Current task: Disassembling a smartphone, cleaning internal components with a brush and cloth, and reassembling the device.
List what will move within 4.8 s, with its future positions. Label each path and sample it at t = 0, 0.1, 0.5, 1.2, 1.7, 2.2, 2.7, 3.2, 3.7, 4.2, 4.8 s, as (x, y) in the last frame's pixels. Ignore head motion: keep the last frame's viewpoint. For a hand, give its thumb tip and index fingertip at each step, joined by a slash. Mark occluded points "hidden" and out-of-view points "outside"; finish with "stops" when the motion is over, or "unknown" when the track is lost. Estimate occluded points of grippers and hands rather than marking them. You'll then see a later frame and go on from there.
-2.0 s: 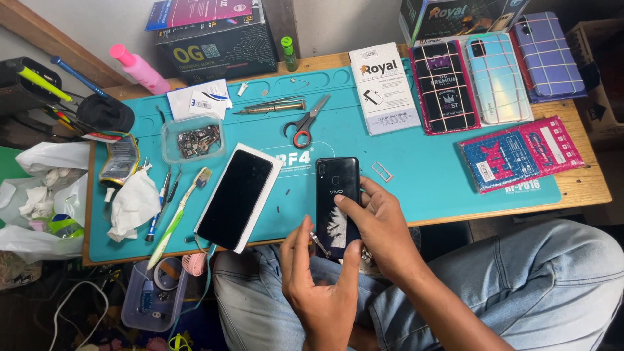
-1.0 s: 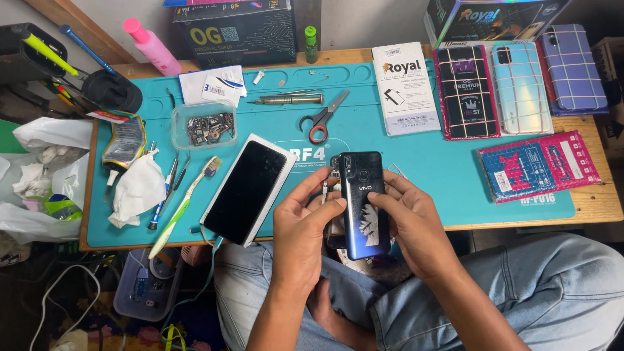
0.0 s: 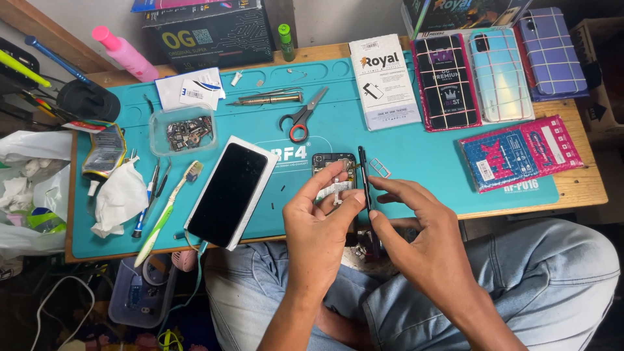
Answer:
dark Vivo phone back cover: (367, 190) (370, 190) (383, 200) (388, 194) (387, 195) (387, 195) (380, 196) (378, 195) stops
small flat metal pry tool: (336, 192) (339, 192) (357, 189) (365, 190) (371, 184) (355, 174) (327, 184) (339, 178) (335, 175) (331, 173) (333, 184)
left hand: (359, 196)/(345, 164) (362, 195)/(347, 163) (375, 196)/(370, 160) (375, 206)/(379, 161) (371, 200)/(382, 160) (359, 181)/(365, 157) (318, 188)/(326, 179) (329, 182)/(339, 180) (323, 181)/(336, 173) (332, 178)/(331, 167) (318, 190)/(325, 184)
right hand: (375, 213)/(366, 180) (381, 213)/(369, 179) (400, 205)/(388, 175) (397, 188)/(396, 176) (401, 195)/(399, 175) (404, 188)/(405, 180) (392, 192)/(402, 186) stops

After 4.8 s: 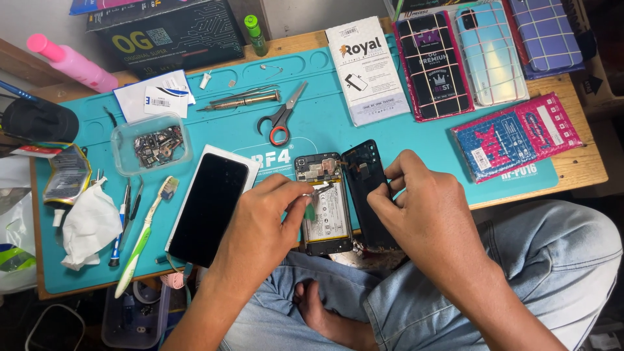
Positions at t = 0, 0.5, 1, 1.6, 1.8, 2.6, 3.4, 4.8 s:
small flat metal pry tool: (321, 190) (326, 182) (328, 178) (327, 177) (324, 177) hidden hidden hidden
copper-colored precision screwdriver: (241, 102) (241, 102) (241, 102) (241, 102) (241, 102) (241, 102) (241, 102) (285, 166)
left hand: (306, 198)/(312, 191) (309, 187)/(315, 175) (312, 184)/(317, 175) (312, 180)/(314, 173) (311, 179)/(314, 176) (315, 168)/(309, 141) (275, 139)/(281, 127) (251, 191)/(278, 177)

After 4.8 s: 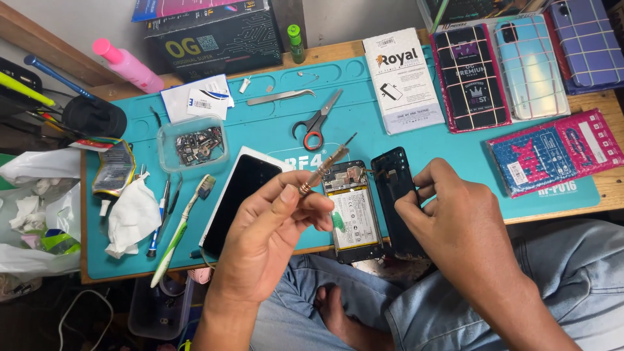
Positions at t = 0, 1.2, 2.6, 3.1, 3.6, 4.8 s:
copper-colored precision screwdriver: (323, 170) (326, 179) (334, 209) (338, 183) (337, 184) (309, 209)
left hand: (290, 193)/(314, 180) (327, 185)/(324, 185) (338, 211)/(338, 203) (341, 189)/(341, 183) (343, 188)/(335, 178) (319, 203)/(322, 209)

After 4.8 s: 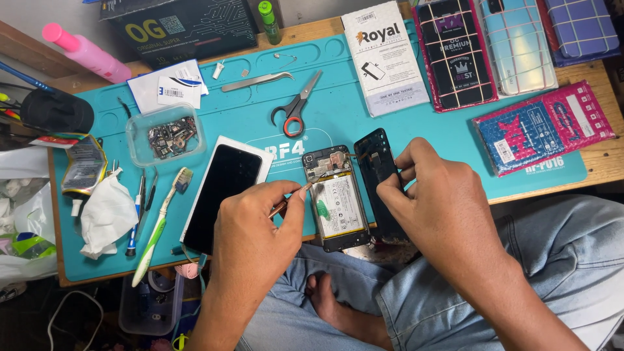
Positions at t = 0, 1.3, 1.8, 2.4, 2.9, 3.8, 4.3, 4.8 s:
copper-colored precision screwdriver: (289, 200) (295, 198) (300, 194) hidden hidden hidden hidden hidden
left hand: (299, 193)/(303, 198) (301, 194)/(303, 195) (301, 198)/(304, 192) (312, 191)/(301, 202) (300, 189)/(326, 193) (320, 194)/(345, 194) (323, 199)/(342, 200) (296, 184)/(316, 181)

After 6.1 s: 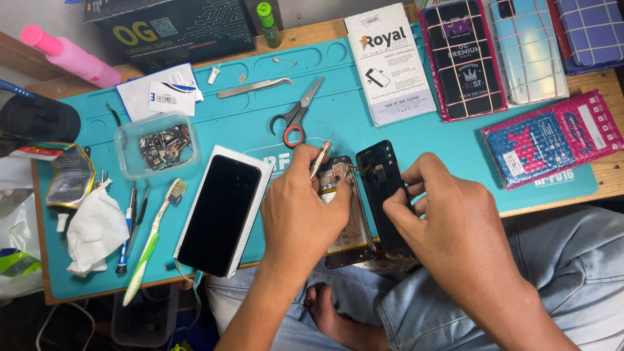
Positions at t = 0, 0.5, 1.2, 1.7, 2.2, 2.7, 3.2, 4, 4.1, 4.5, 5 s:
copper-colored precision screwdriver: (320, 160) (297, 167) (333, 199) (342, 193) (325, 208) (309, 223) (277, 225) stops
tiny metal connector bracket: hidden (340, 170) (340, 170) (340, 170) (340, 170) (331, 199) (301, 203) stops
left hand: (341, 181)/(323, 167) (316, 171)/(319, 168) (332, 207)/(334, 198) (340, 207)/(339, 196) (345, 199)/(344, 198) (319, 216)/(322, 211) (282, 219)/(290, 230) (288, 218)/(293, 226) (288, 218)/(294, 225) (289, 221)/(293, 218) (288, 220)/(292, 215)

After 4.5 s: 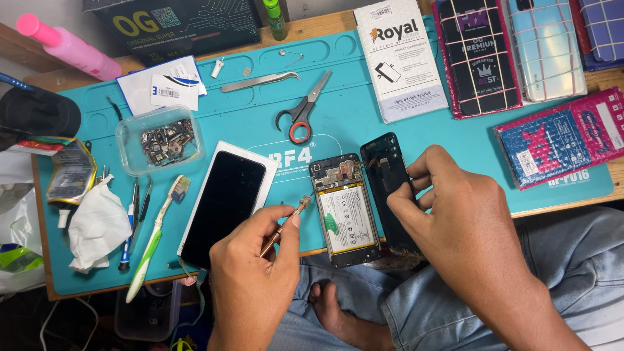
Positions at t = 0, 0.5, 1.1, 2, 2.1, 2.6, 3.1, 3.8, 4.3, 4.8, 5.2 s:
copper-colored precision screwdriver: (283, 227) (283, 227) (285, 226) (287, 226) (287, 226) (295, 212) hidden hidden hidden hidden hidden
left hand: (294, 220)/(297, 216) (293, 219)/(296, 213) (294, 221)/(297, 213) (295, 225)/(299, 213) (295, 224)/(300, 213) (296, 218)/(300, 213) (292, 199)/(284, 223) (284, 206)/(311, 210) (285, 203)/(315, 207) (288, 212)/(311, 210) (348, 195)/(339, 202)

